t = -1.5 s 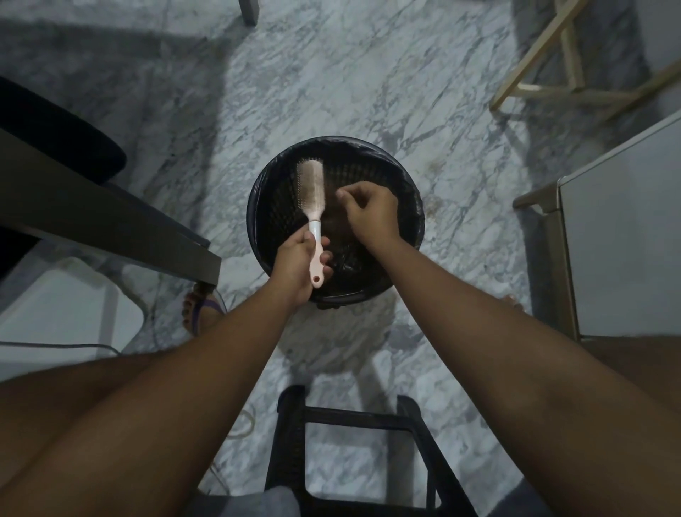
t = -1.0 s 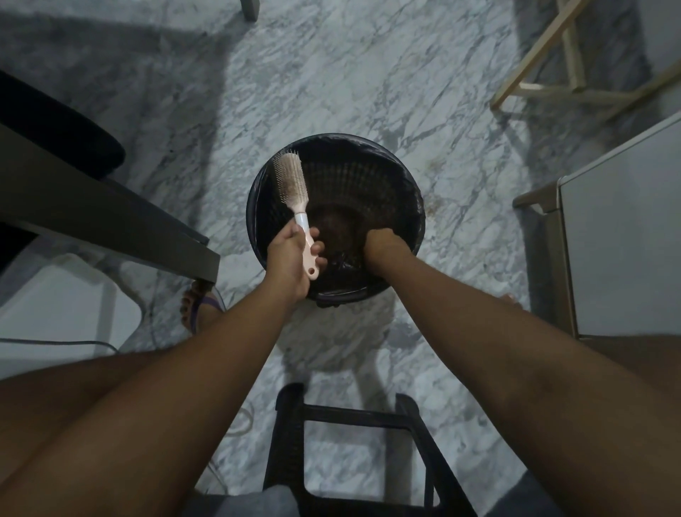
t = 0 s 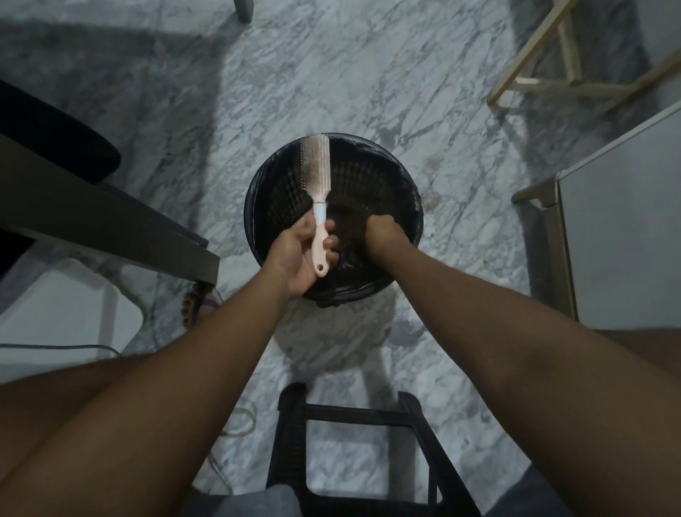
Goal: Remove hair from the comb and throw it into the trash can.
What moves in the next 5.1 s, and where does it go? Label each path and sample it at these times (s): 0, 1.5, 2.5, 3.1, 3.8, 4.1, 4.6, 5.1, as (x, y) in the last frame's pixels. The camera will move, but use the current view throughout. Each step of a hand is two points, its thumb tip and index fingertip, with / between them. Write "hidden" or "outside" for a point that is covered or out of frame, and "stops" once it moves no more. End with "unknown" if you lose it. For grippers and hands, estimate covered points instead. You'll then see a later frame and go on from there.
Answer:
pink hairbrush: (319, 201) (318, 215) (327, 216) (325, 223) (330, 221) (320, 225) (328, 224) (336, 226)
left hand: (319, 223)/(330, 207) (319, 246)/(329, 223) (327, 246)/(338, 224) (324, 253)/(334, 229) (329, 248)/(339, 228) (320, 249)/(331, 230) (326, 255)/(336, 229) (335, 254)/(344, 229)
right hand: (378, 232)/(373, 233) (354, 187)/(356, 182) (365, 156)/(362, 164) (329, 185)/(341, 164) (348, 168)/(349, 175) (386, 147)/(383, 155) (335, 187)/(338, 159) (346, 176)/(345, 177)

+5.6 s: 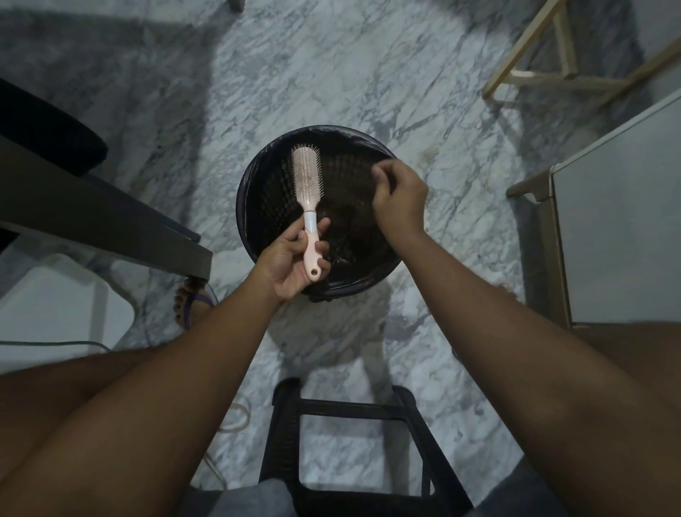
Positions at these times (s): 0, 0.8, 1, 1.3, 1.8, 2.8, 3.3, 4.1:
pink hairbrush: (310, 209) (329, 220) (322, 223) (317, 217) (324, 220) (326, 225) (319, 212) (327, 221)
left hand: (313, 234)/(322, 213) (329, 246)/(338, 222) (323, 247)/(332, 229) (320, 244)/(329, 224) (324, 247)/(334, 223) (326, 249)/(335, 228) (322, 239)/(332, 217) (326, 246)/(335, 225)
right hand: (381, 174)/(374, 176) (330, 186)/(340, 192) (335, 166)/(338, 180) (369, 170)/(365, 182) (324, 188)/(325, 175) (337, 169)/(341, 183) (377, 225)/(380, 217) (348, 131)/(355, 165)

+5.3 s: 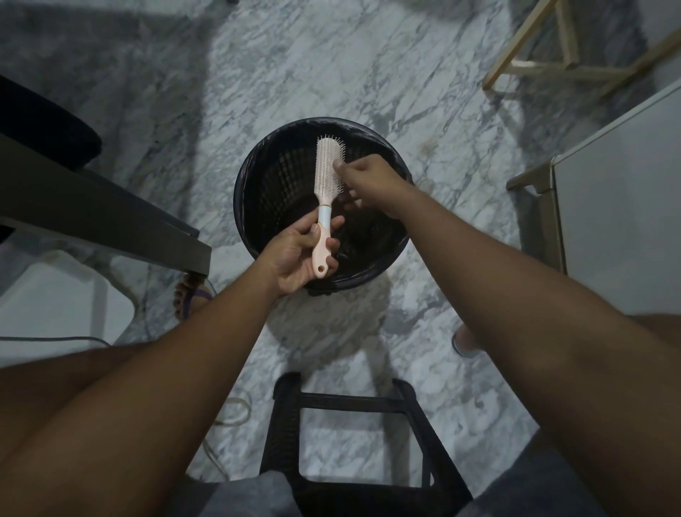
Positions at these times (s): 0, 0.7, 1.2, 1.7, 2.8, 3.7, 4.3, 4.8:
left hand: (325, 231)/(335, 208) (317, 227)/(326, 206) (320, 227)/(330, 206) (324, 230)/(334, 207) (311, 227)/(322, 209) (317, 224)/(325, 207) (315, 228)/(322, 206) (325, 234)/(332, 213)
right hand: (336, 163)/(341, 191) (365, 154)/(367, 161) (368, 185)/(362, 165) (320, 190)/(330, 184) (362, 154)/(352, 163) (325, 170)/(338, 165) (366, 145)/(356, 157) (337, 173)/(344, 178)

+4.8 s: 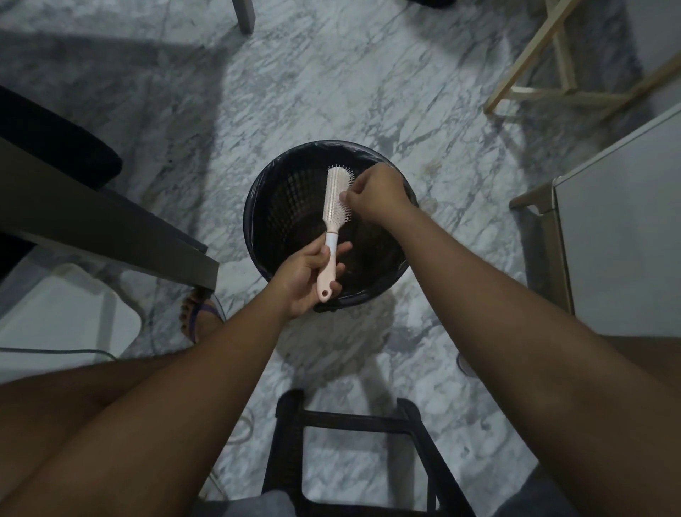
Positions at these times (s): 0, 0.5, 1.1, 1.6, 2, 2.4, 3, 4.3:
pink hairbrush: (332, 230) (324, 225) (329, 225) (328, 217) (315, 214) (317, 214) (322, 226) (321, 220)
left hand: (331, 252)/(338, 232) (325, 245)/(331, 227) (330, 245)/(337, 227) (330, 239)/(337, 219) (319, 235)/(325, 216) (321, 236)/(327, 215) (325, 245)/(331, 228) (319, 243)/(330, 226)
right hand: (344, 193)/(350, 198) (362, 143)/(364, 166) (333, 209)/(332, 206) (359, 160)/(353, 187) (376, 201)/(384, 218) (355, 202)/(362, 214) (346, 152)/(349, 167) (385, 130)/(392, 171)

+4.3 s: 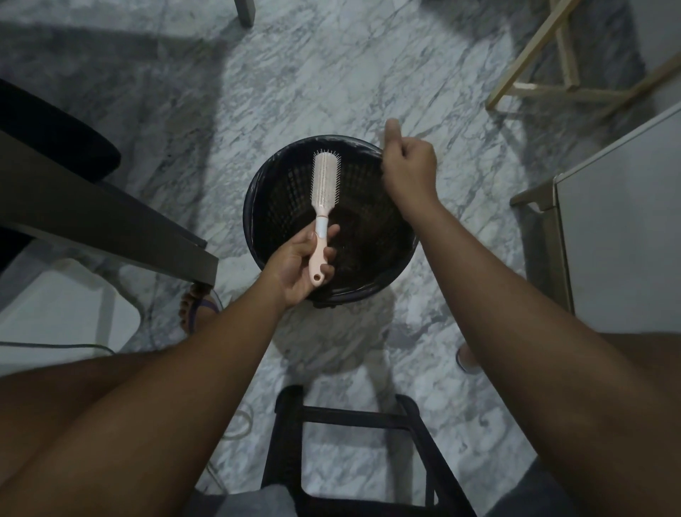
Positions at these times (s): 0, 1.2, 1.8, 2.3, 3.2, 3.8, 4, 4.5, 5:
pink hairbrush: (321, 215) (336, 228) (334, 218) (337, 220) (340, 221) (336, 216) (332, 212) (322, 217) (331, 216)
left hand: (320, 238)/(330, 222) (332, 252)/(341, 233) (334, 243)/(342, 222) (336, 243)/(344, 223) (340, 244)/(350, 225) (335, 238)/(346, 218) (331, 236)/(343, 218) (321, 241)/(333, 226) (329, 240)/(342, 222)
right hand: (387, 125)/(394, 166) (344, 186)/(349, 161) (340, 190)/(346, 180) (349, 182)/(356, 192) (355, 190)/(360, 187) (334, 196)/(343, 197) (370, 162)/(362, 174) (390, 133)/(383, 167) (340, 196)/(348, 209)

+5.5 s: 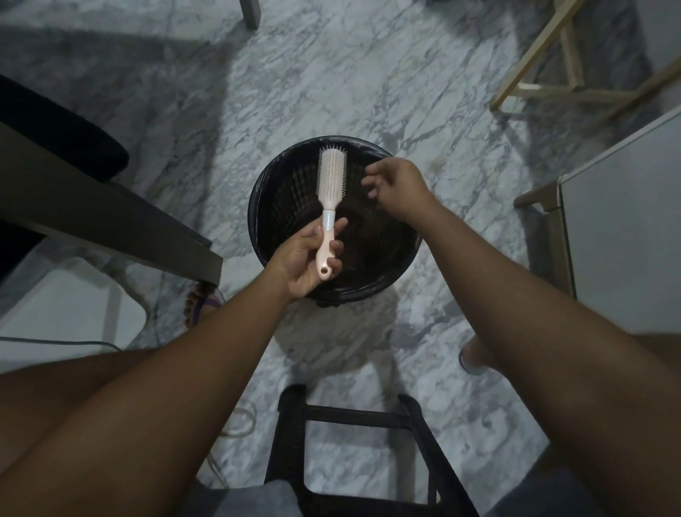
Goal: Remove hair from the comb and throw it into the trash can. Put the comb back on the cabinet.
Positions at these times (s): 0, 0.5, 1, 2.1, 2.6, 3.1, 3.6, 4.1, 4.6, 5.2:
pink hairbrush: (329, 210) (327, 216) (342, 225) (338, 233) (331, 223) (334, 221) (337, 232) (395, 124) hidden hidden
left hand: (327, 232)/(339, 218) (326, 237)/(337, 222) (337, 246)/(348, 227) (332, 254)/(346, 238) (328, 245)/(339, 231) (330, 242)/(342, 230) (337, 248)/(344, 248) (391, 149)/(391, 156) unknown
right hand: (373, 177)/(367, 182) (365, 179)/(364, 199) (334, 175)/(360, 166) (363, 163)/(361, 184) (352, 189)/(351, 191) (357, 190)/(371, 181) (353, 197)/(373, 187) (457, 42)/(483, 43) unknown

